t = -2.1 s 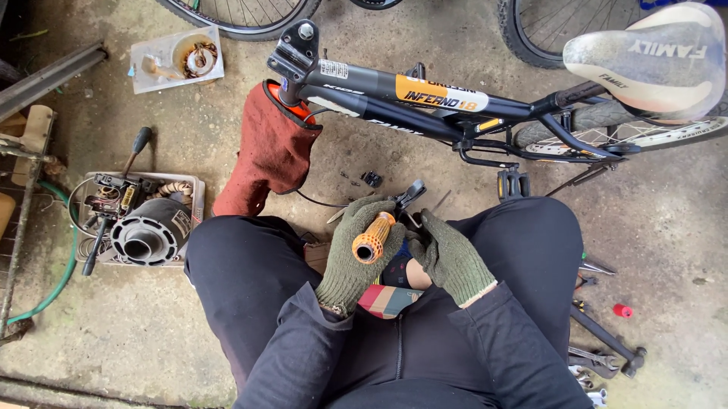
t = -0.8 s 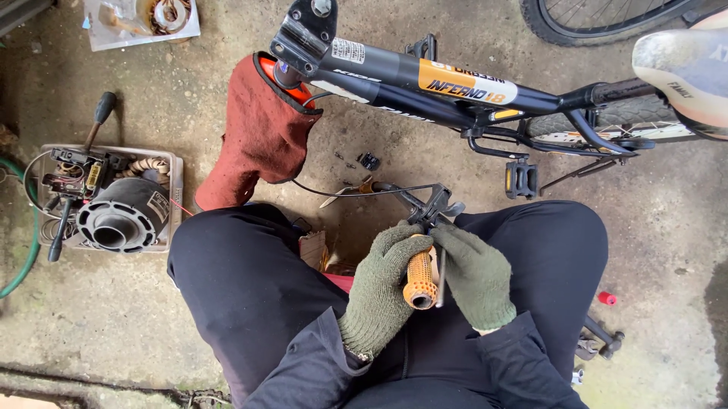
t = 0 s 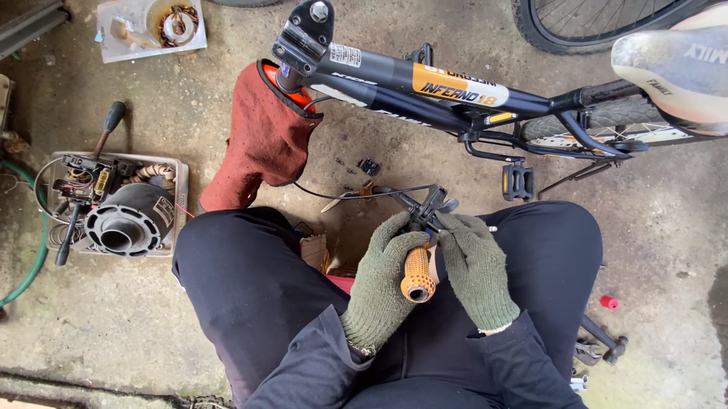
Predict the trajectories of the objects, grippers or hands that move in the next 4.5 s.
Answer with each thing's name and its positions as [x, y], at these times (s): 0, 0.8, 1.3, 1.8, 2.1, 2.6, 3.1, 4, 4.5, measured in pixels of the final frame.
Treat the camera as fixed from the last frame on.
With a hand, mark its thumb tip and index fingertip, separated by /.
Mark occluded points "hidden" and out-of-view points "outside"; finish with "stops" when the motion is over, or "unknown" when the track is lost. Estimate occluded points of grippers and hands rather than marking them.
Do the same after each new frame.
long silver hex key: [466, 231] [473, 201] [460, 206] [447, 212] [441, 222] [441, 219] [463, 246] [432, 243] [413, 255]
left hand: [429, 277]/[424, 238] [423, 265]/[403, 242] [423, 262]/[404, 242] [422, 260]/[404, 241] [421, 256]/[404, 239] [421, 255]/[409, 238] [420, 252]/[408, 234] [425, 260]/[411, 236] [428, 260]/[413, 235]
right hand: [444, 239]/[441, 216] [432, 231]/[434, 228] [430, 235]/[449, 213] [432, 250]/[438, 222] [431, 252]/[431, 226] [445, 247]/[429, 236] [438, 254]/[439, 240] [440, 259]/[436, 236] [439, 258]/[433, 234]

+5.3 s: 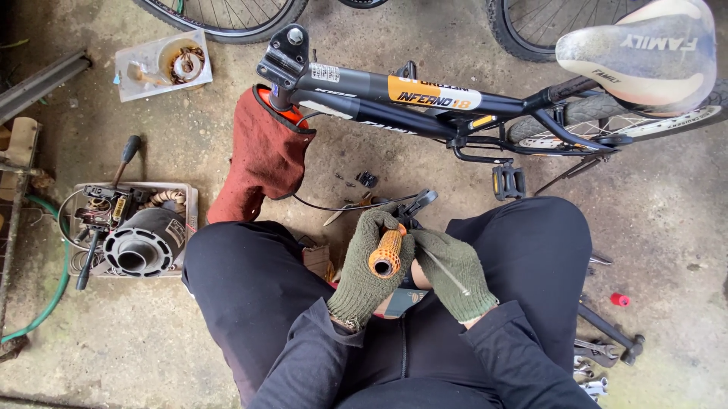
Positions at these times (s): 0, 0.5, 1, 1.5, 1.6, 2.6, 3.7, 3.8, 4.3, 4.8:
long silver hex key: [444, 269] [425, 257] [413, 238] [409, 254] [413, 240] [404, 257] [429, 277] [421, 277] [440, 267] [429, 248]
left hand: [410, 246]/[396, 224] [411, 247]/[396, 226] [411, 246]/[397, 222] [414, 246]/[408, 219] stops

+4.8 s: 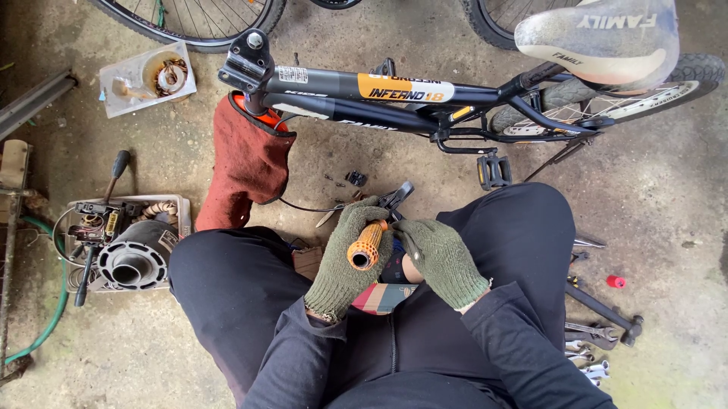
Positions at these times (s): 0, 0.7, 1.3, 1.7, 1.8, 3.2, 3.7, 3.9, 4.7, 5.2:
black bicycle handlebar with orange grip and brake lever: [380, 224] [379, 224] [380, 226] [378, 227] [379, 230] [376, 223] [377, 224] [377, 225] [365, 216] [363, 219]
long silver hex key: [412, 244] [426, 211] [435, 201] [445, 185] [438, 188] [443, 237] [417, 239] [416, 239] [406, 230] [408, 234]
left hand: [390, 240]/[384, 215] [389, 240]/[384, 215] [389, 241]/[384, 216] [387, 243]/[385, 219] [388, 245]/[386, 223] [391, 243]/[372, 197] [390, 241]/[377, 199] [390, 240]/[377, 200] [383, 230]/[370, 192] [382, 233]/[369, 192]
right hand: [407, 244]/[398, 223] [406, 230]/[404, 222] [411, 224]/[407, 218] [414, 222]/[414, 212] [415, 234]/[414, 207] [446, 279]/[451, 244] [435, 267]/[433, 246] [435, 265]/[430, 246] [435, 250]/[420, 243] [471, 213]/[450, 219]

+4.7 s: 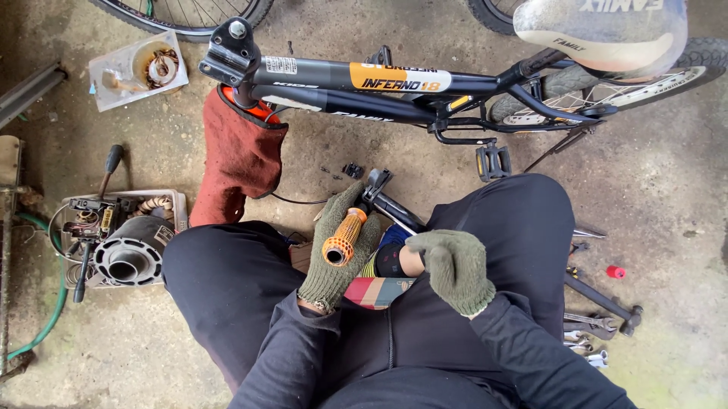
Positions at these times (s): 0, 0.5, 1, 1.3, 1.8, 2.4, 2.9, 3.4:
black bicycle handlebar with orange grip and brake lever: [358, 211] [356, 214] [350, 210] [341, 204] [342, 206] [348, 219] [351, 227] [345, 224]
long silver hex key: [400, 225] [404, 229] [393, 224] [381, 209] [380, 206] [389, 224] [384, 224] [382, 228]
left hand: [377, 226]/[363, 186] [375, 228]/[362, 187] [368, 210]/[361, 188] [360, 202]/[352, 177] [359, 206]/[351, 177] [347, 229]/[357, 189] [356, 221]/[360, 194] [345, 211]/[359, 192]
right hand: [430, 246]/[415, 239] [468, 206]/[447, 213] [413, 254]/[414, 229] [405, 240]/[391, 211] [416, 232]/[394, 215] [412, 237]/[405, 224] [412, 250]/[397, 227] [408, 242]/[401, 243]

